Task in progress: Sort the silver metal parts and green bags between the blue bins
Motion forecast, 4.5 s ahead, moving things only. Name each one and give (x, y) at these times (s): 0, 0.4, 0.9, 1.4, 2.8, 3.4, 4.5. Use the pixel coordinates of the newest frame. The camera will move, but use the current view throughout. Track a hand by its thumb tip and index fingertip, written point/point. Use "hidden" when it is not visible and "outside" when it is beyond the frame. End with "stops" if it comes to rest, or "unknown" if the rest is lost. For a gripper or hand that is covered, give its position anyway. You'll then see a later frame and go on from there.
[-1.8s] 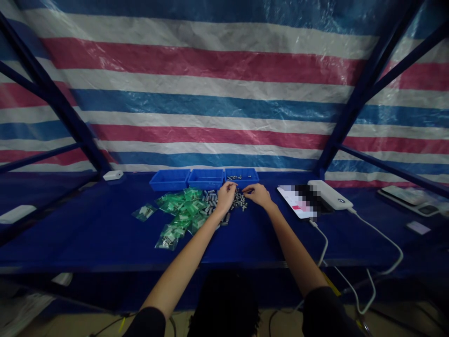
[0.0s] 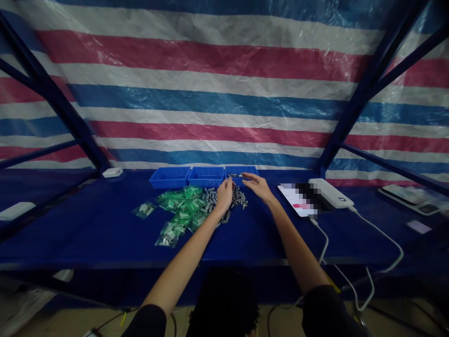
small silver metal part: hidden hidden hidden hidden (245, 191) (245, 190) (237, 183)
right hand: (243, 182)/(241, 175) (242, 207)/(239, 191) (243, 203)/(239, 195) (242, 200)/(240, 194) (246, 199)/(243, 193) (245, 194)/(245, 188) (238, 184)/(237, 183)

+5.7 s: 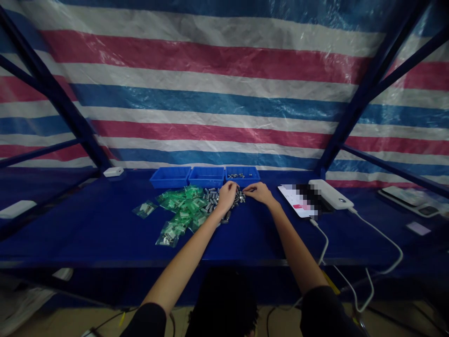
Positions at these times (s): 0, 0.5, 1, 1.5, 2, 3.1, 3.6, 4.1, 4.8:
small silver metal part: (243, 190) (245, 189) (241, 181) (239, 183) (245, 184) hidden hidden hidden hidden
small silver metal part: hidden hidden hidden hidden hidden hidden hidden (244, 193) (241, 184)
right hand: (244, 193)/(243, 192) (245, 192)/(244, 191) (242, 183)/(239, 181) (240, 185)/(238, 182) (246, 183)/(243, 183) (246, 204)/(241, 194) (247, 200)/(243, 195) (245, 198)/(244, 194) (242, 187)/(242, 185)

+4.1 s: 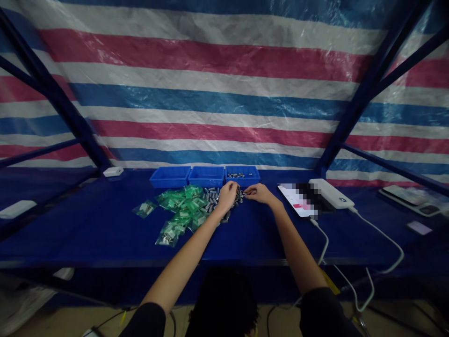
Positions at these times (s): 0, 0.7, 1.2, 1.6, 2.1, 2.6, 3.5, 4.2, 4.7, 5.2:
small silver metal part: (244, 193) (241, 183) (236, 180) (238, 178) hidden hidden hidden hidden hidden hidden
small silver metal part: hidden hidden hidden hidden hidden (240, 192) (236, 179) (237, 177) (236, 179) hidden
left hand: (236, 184)/(240, 188) (240, 182)/(239, 191) (235, 180)/(239, 187) (233, 178)/(237, 184) (234, 179)/(236, 183) (233, 180)/(235, 184) (235, 178)/(234, 183) (236, 178)/(239, 183) (232, 177)/(234, 181) (230, 178)/(231, 180)
right hand: (245, 197)/(243, 194) (242, 187)/(241, 185) (238, 183)/(237, 181) (239, 179)/(238, 179) (241, 176)/(239, 170) (242, 197)/(239, 193) (236, 181)/(234, 179) (238, 179)/(238, 177) (236, 180)/(236, 180) (237, 183)/(236, 177)

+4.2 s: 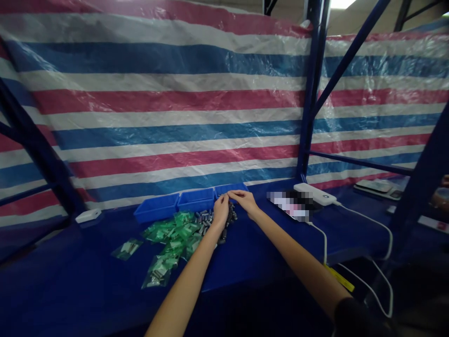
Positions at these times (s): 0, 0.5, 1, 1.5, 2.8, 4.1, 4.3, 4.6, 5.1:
small silver metal part: hidden hidden hidden (233, 207) (226, 194) hidden hidden hidden hidden
small silver metal part: hidden hidden hidden hidden hidden hidden hidden (233, 211) (230, 196)
right hand: (228, 193)/(228, 193) (227, 196)/(227, 197) (229, 200)/(227, 194) (235, 211)/(231, 209) (227, 198)/(225, 193) (232, 216)/(231, 210) (235, 219)/(230, 212) (235, 215)/(232, 211) (230, 201)/(230, 197)

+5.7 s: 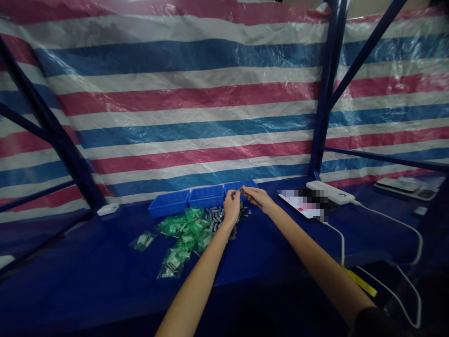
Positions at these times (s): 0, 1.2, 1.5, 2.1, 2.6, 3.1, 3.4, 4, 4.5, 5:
small silver metal part: hidden hidden hidden hidden hidden (249, 207) (244, 195) (238, 191) (236, 192) (246, 191)
left hand: (238, 191)/(240, 194) (237, 190)/(239, 193) (237, 190)/(237, 193) (235, 193)/(235, 192) (235, 195)/(235, 193) (231, 194)/(233, 193) (233, 193)/(237, 200) (236, 190)/(240, 198) (234, 191)/(237, 198) (228, 193)/(231, 196)
right hand: (242, 188)/(241, 190) (239, 191)/(236, 188) (238, 192)/(236, 191) (245, 190)/(246, 190) (242, 199)/(244, 196) (249, 209)/(251, 207) (244, 195)/(246, 199) (240, 193)/(238, 190) (238, 197)/(236, 192) (246, 190)/(245, 192)

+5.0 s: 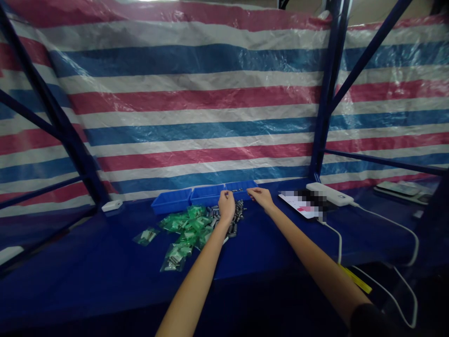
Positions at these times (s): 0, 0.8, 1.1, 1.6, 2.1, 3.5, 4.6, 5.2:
small silver metal part: hidden hidden hidden hidden hidden (247, 201) (239, 189) (238, 191)
left hand: (229, 192)/(232, 195) (230, 192)/(233, 195) (231, 192)/(234, 195) (231, 192)/(233, 195) (232, 192)/(234, 195) (238, 192)/(240, 197) (238, 189)/(242, 195) (236, 190)/(240, 196)
right hand: (247, 189)/(246, 191) (241, 210)/(238, 205) (243, 209)/(239, 205) (243, 206)/(239, 205) (246, 204)/(241, 202) (251, 206)/(246, 201) (240, 190)/(239, 188) (240, 191)/(239, 193)

